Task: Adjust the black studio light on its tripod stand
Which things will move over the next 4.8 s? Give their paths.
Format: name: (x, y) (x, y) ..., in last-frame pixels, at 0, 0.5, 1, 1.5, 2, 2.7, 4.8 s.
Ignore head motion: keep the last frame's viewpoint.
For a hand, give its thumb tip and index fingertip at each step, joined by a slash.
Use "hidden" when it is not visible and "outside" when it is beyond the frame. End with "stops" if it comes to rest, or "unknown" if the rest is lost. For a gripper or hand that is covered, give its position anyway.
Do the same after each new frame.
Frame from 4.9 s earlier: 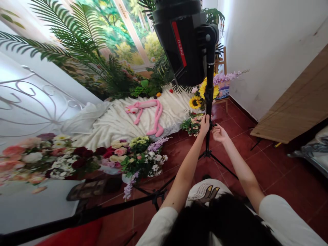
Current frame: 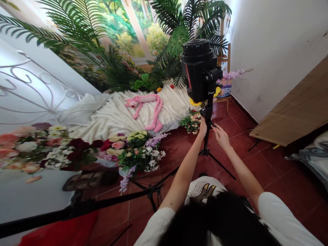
right hand: (215, 130)/(211, 126) (216, 128)/(212, 125) (216, 129)/(212, 125) (188, 156)/(187, 154) (161, 181)/(161, 181) (84, 191)/(91, 192) unknown

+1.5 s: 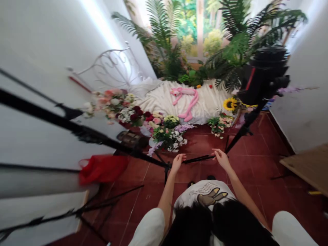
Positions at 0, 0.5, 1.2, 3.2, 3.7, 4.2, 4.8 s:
black dome reflector lamp on tripod stand: (61, 122) (61, 122) (50, 90) (53, 90) stops
left hand: (184, 151)/(185, 155) (120, 156)/(124, 155) (120, 148)/(130, 147) stops
right hand: (215, 151)/(213, 149) (186, 161)/(186, 162) (140, 142)/(142, 145) unknown

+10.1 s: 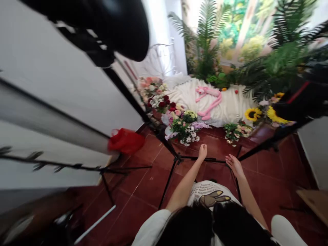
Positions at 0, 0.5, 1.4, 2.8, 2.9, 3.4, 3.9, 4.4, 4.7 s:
black red-striped studio light on tripod stand: (302, 120) (302, 120) (304, 114) (319, 103) outside outside outside stops
left hand: (206, 145)/(207, 145) (260, 141)/(260, 139) (277, 142)/(274, 139) (275, 138)/(274, 138) (279, 138)/(277, 136) (278, 137)/(275, 139) stops
right hand: (229, 156)/(230, 155) (254, 167)/(254, 166) (274, 147)/(278, 152) (277, 123)/(278, 130) (283, 119)/(283, 126) (289, 126)/(294, 124) (280, 146)/(280, 147) unknown

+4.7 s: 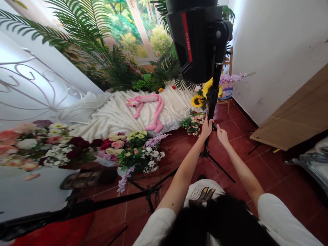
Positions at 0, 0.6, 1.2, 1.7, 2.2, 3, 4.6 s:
black red-striped studio light on tripod stand: (218, 67) (218, 69) (218, 69) (217, 69) (217, 73) (194, 146) (194, 146)
left hand: (211, 119)/(213, 121) (211, 119)/(213, 122) (211, 119)/(213, 122) (211, 119)/(212, 121) (207, 127)/(208, 128) (123, 190)/(127, 191) (75, 203)/(70, 206)
right hand: (216, 125)/(218, 134) (217, 126)/(218, 130) (213, 128)/(219, 131) (214, 125)/(220, 132) (214, 126)/(219, 133) (169, 167)/(175, 169) unknown

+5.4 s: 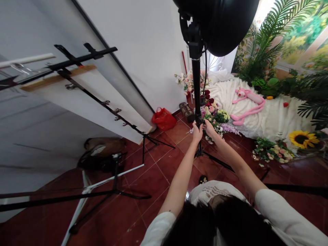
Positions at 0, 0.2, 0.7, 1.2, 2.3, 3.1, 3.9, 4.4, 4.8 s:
black dome reflector lamp on tripod stand: (196, 74) (197, 75) (198, 73) (198, 72) (197, 56) (198, 59) (199, 62) stops

